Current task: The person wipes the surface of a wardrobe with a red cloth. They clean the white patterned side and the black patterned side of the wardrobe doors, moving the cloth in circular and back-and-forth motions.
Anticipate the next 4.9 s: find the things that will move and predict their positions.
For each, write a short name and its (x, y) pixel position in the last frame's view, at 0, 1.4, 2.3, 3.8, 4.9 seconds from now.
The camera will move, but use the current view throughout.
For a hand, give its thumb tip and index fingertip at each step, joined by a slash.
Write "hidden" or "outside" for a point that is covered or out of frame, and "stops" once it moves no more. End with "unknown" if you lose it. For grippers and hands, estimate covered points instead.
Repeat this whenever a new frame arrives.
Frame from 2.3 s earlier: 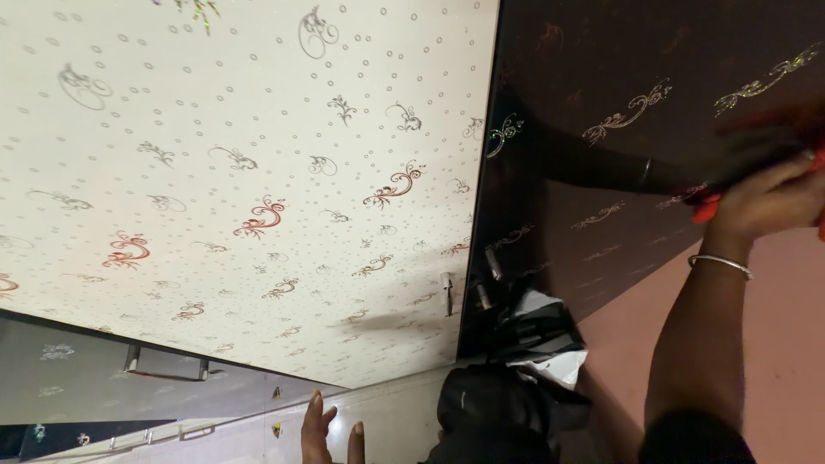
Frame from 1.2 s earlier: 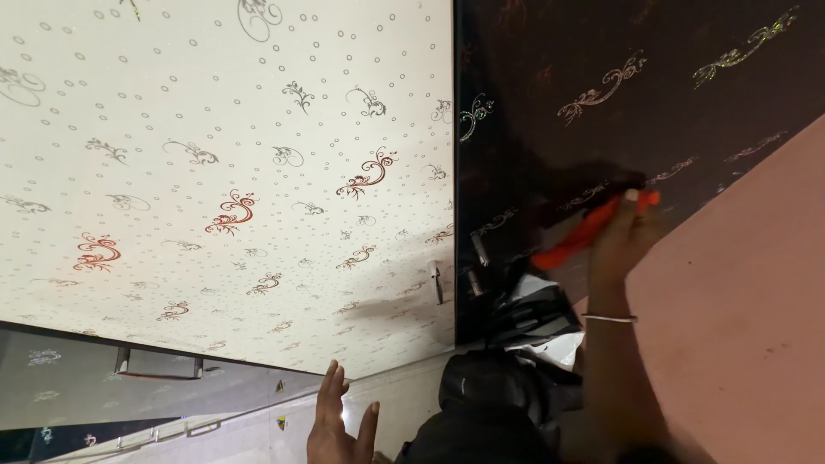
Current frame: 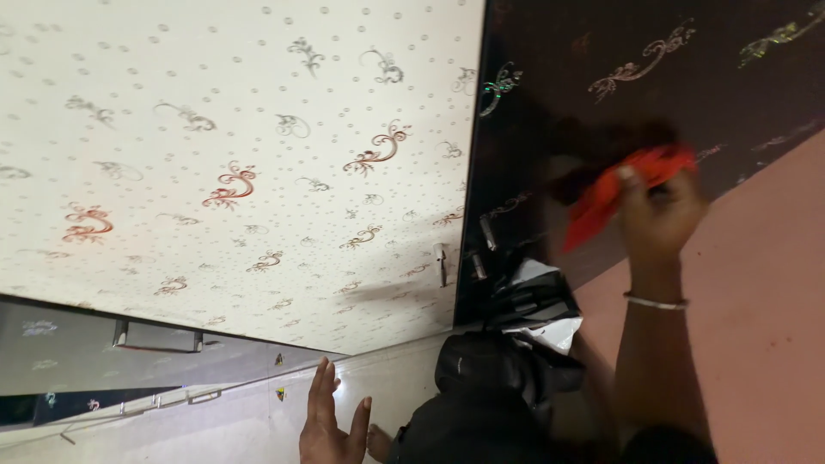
red cloth: (621, 187) (524, 249) (596, 211) (603, 248) (601, 221)
left hand: (366, 401)/(328, 366) (388, 396)/(354, 350) (363, 419)/(323, 382) (388, 403)/(352, 356) (369, 421)/(333, 381)
right hand: (623, 172)/(633, 177) (508, 250)/(517, 244) (587, 213)/(603, 196) (583, 244)/(598, 231) (587, 223)/(613, 204)

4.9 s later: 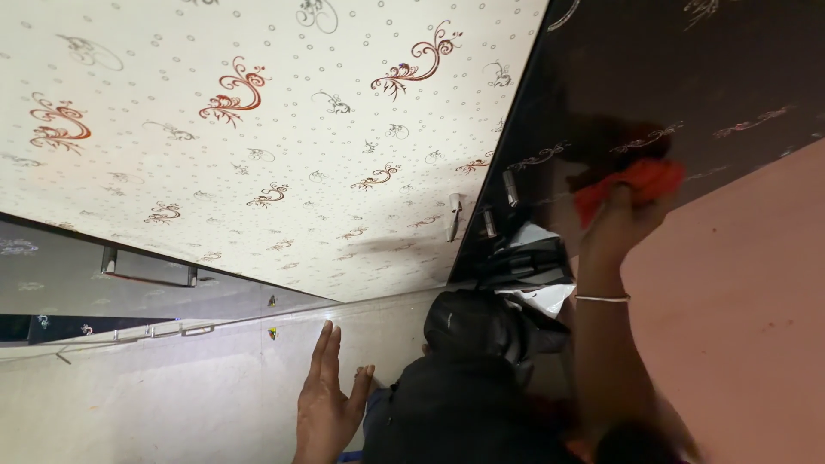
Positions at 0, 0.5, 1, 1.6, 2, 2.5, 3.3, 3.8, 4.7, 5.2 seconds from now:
red cloth: (628, 186) (560, 217) (467, 255) (504, 253) (540, 238) (418, 263) (431, 195) (545, 76) hidden hidden
left hand: (367, 368)/(332, 327) (367, 368)/(332, 324) (367, 372)/(331, 331) (357, 372)/(321, 336) (367, 368)/(332, 329) (362, 373)/(324, 335) (363, 370)/(324, 327) (343, 337)/(300, 287) (79, 45)/outside (99, 61)/outside
right hand: (613, 186)/(645, 168) (541, 232)/(547, 218) (475, 245)/(476, 242) (513, 246)/(513, 233) (534, 237)/(538, 230) (418, 267)/(419, 259) (450, 208)/(436, 199) (520, 113)/(515, 83) unknown

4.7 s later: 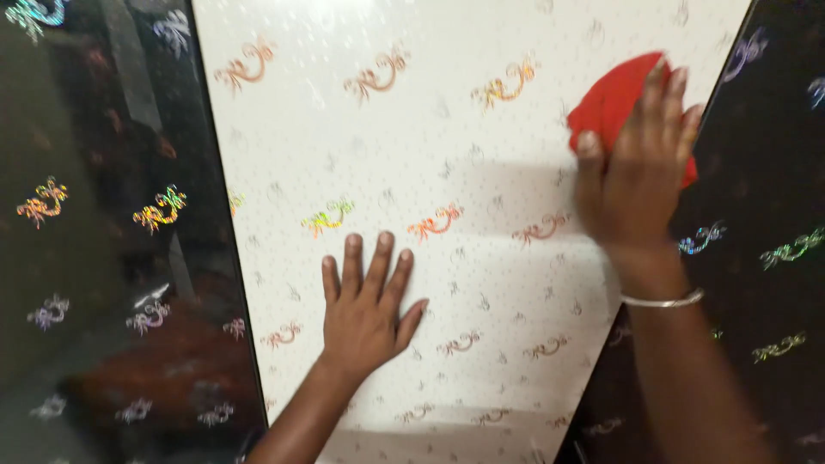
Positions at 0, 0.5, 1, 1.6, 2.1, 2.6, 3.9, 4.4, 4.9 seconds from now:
red cloth: (625, 116) outside hidden hidden hidden outside (248, 18) hidden hidden
left hand: (423, 299)/(406, 248) (427, 305)/(413, 257) (418, 305)/(408, 263) (311, 153)/(290, 81) (308, 156)/(285, 83) (308, 157)/(282, 84) (291, 208)/(273, 153) (273, 226)/(272, 191) (275, 245)/(270, 201)
right hand: (588, 130)/(636, 87) outside outside outside unknown

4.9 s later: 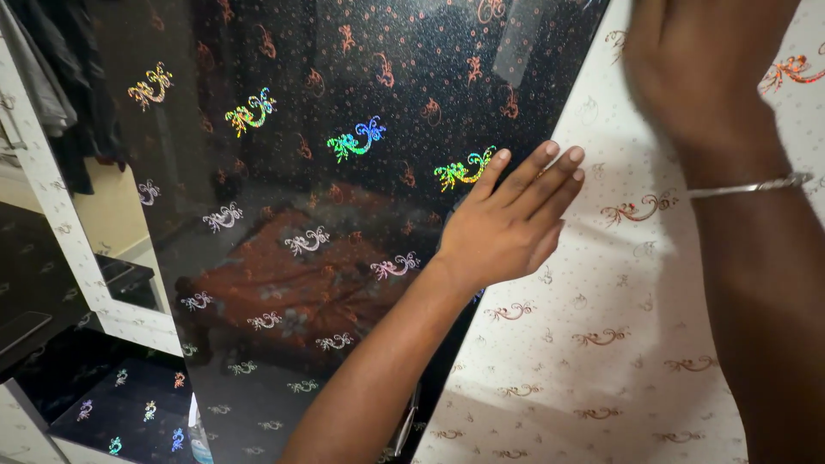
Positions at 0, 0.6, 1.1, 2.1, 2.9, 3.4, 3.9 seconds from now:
red cloth: hidden (624, 83) (559, 221) (465, 233) (260, 322) (166, 363) (37, 313)
left hand: (557, 222)/(576, 177) (542, 242)/(559, 193) (498, 284)/(514, 255) (438, 393)/(447, 352) outside/(188, 410) (44, 386)/(30, 354) (8, 347)/outside
right hand: (671, 0)/(661, 6) (585, 126)/(604, 97) (527, 245)/(539, 221) (463, 269)/(464, 248) unknown

